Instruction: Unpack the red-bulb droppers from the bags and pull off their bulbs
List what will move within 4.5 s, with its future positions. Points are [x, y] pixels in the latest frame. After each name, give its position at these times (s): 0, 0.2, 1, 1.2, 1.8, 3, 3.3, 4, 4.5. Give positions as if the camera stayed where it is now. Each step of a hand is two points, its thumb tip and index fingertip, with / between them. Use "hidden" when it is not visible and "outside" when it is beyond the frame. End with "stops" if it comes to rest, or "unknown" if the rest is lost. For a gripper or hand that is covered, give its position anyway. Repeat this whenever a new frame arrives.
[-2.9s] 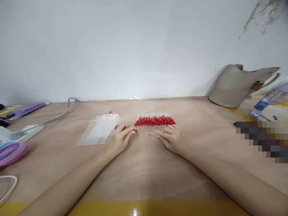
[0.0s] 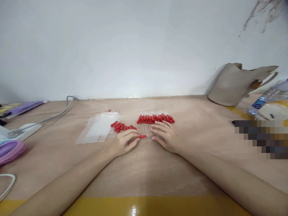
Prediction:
red rubber bulb: [142, 137] [142, 136] [145, 139] [145, 140] [144, 143] [110, 120] hidden hidden hidden
clear glass dropper tube: [153, 136] [154, 137] [154, 139] [154, 141] [154, 142] [155, 133] hidden hidden hidden
red rubber bulb: hidden hidden hidden hidden hidden [138, 121] [138, 121] [138, 120] [140, 134]
clear glass dropper tube: hidden hidden hidden hidden hidden hidden hidden [140, 114] [150, 130]
left hand: [137, 139]/[141, 137] [142, 141]/[145, 133] [147, 141]/[150, 138] [146, 142]/[150, 140] [145, 144]/[148, 142] [117, 118]/[116, 119] [134, 119]/[133, 120] [138, 114]/[136, 118] [136, 136]/[136, 135]
right hand: [153, 137]/[150, 132] [154, 137]/[151, 136] [153, 142]/[148, 138] [153, 143]/[149, 140] [155, 144]/[151, 141] [154, 136]/[154, 134] [151, 141]/[153, 135] [153, 140]/[154, 135] [154, 140]/[151, 126]

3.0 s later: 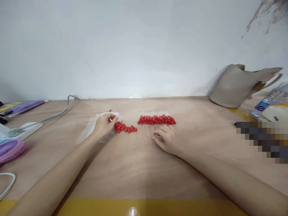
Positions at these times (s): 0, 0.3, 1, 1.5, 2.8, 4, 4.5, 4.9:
red rubber bulb: [139, 122] [139, 122] [139, 121] [141, 135] [146, 142] [135, 133] [121, 124] hidden
clear glass dropper tube: hidden hidden [141, 115] [152, 131] [154, 142] [163, 130] [160, 132] hidden
left hand: [118, 118]/[117, 120] [135, 120]/[134, 121] [139, 115]/[137, 118] [137, 137]/[137, 136] [147, 144]/[150, 143] [135, 135]/[137, 133] [125, 125]/[124, 125] [134, 126]/[133, 126]
right hand: [155, 137]/[155, 135] [152, 142]/[154, 136] [154, 141]/[156, 135] [155, 141]/[152, 126] [154, 145]/[149, 142] [166, 132]/[162, 128] [159, 131]/[159, 133] [153, 138]/[155, 132]

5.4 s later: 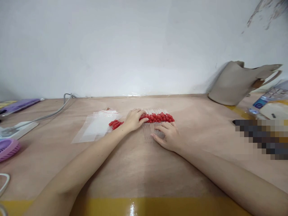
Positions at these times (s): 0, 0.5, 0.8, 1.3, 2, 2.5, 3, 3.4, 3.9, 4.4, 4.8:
red rubber bulb: hidden [135, 117] [136, 129] [140, 135] [143, 139] [143, 141] [143, 143] [139, 141] [115, 119] [117, 123] hidden
clear glass dropper tube: hidden [142, 112] [148, 126] [153, 136] [152, 139] [151, 141] [153, 143] [154, 141] [155, 125] [154, 133] hidden
left hand: [148, 118]/[146, 116] [138, 116]/[138, 116] [131, 133]/[134, 129] [140, 141]/[143, 132] [146, 141]/[148, 138] [145, 143]/[148, 142] [144, 144]/[147, 144] [139, 143]/[141, 142] [117, 119]/[117, 115] [123, 120]/[121, 119] [138, 117]/[135, 117]
right hand: [153, 134]/[155, 130] [155, 132]/[156, 128] [155, 134]/[155, 119] [153, 136]/[150, 134] [150, 140]/[146, 136] [152, 144]/[147, 141] [155, 145]/[149, 143] [160, 143]/[153, 140] [158, 128]/[156, 127] [151, 135]/[152, 133] [149, 141]/[151, 133]

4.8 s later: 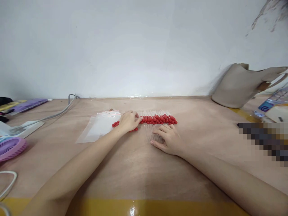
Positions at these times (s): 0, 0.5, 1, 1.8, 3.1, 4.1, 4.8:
red rubber bulb: hidden [138, 117] [142, 136] [145, 139] [145, 143] [115, 120] hidden
clear glass dropper tube: hidden [142, 113] [154, 137] [153, 140] [155, 144] [159, 128] hidden
left hand: [141, 118]/[137, 118] [139, 115]/[136, 119] [138, 138]/[138, 136] [148, 141]/[149, 138] [145, 145]/[148, 145] [121, 121]/[120, 120] [144, 121]/[143, 119]
right hand: [152, 142]/[154, 135] [155, 140]/[155, 134] [155, 140]/[152, 127] [153, 142]/[149, 135] [157, 146]/[152, 143] [161, 130]/[159, 132] [152, 143]/[153, 134]

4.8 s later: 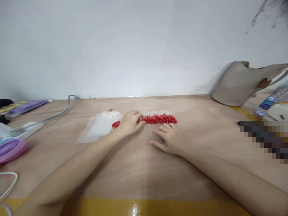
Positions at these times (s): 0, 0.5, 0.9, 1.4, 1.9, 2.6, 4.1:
red rubber bulb: hidden [148, 117] [139, 124] [143, 135] [145, 139] [147, 143] [116, 116]
clear glass dropper tube: hidden [152, 113] [151, 121] [155, 136] [154, 140] [155, 143] [152, 128]
left hand: [144, 121]/[143, 119] [150, 116]/[151, 115] [135, 127]/[137, 123] [141, 141]/[145, 132] [147, 141]/[151, 137] [147, 145]/[151, 142] [117, 117]/[115, 116]
right hand: [152, 142]/[153, 134] [155, 139]/[155, 134] [158, 134]/[158, 120] [155, 138]/[151, 134] [153, 142]/[149, 136] [154, 145]/[151, 144] [154, 128]/[152, 128]

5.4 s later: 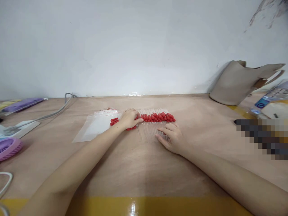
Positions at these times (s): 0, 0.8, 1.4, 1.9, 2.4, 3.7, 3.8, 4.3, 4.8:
red rubber bulb: [139, 117] [141, 137] [144, 139] [145, 142] [144, 144] [112, 120] [112, 121] hidden hidden
clear glass dropper tube: [143, 112] [153, 136] [153, 139] [153, 142] [153, 144] [147, 132] [145, 134] hidden hidden
left hand: [143, 119]/[140, 118] [137, 139]/[139, 137] [147, 143]/[149, 139] [146, 143]/[147, 142] [145, 145]/[147, 144] [117, 118]/[115, 120] [117, 118]/[115, 119] [130, 118]/[129, 119] unknown
right hand: [158, 135]/[157, 131] [156, 139]/[153, 126] [153, 141]/[149, 138] [152, 144]/[150, 143] [155, 146]/[152, 144] [149, 133]/[149, 135] [146, 134]/[149, 135] [140, 146]/[139, 139] [137, 144]/[139, 137]

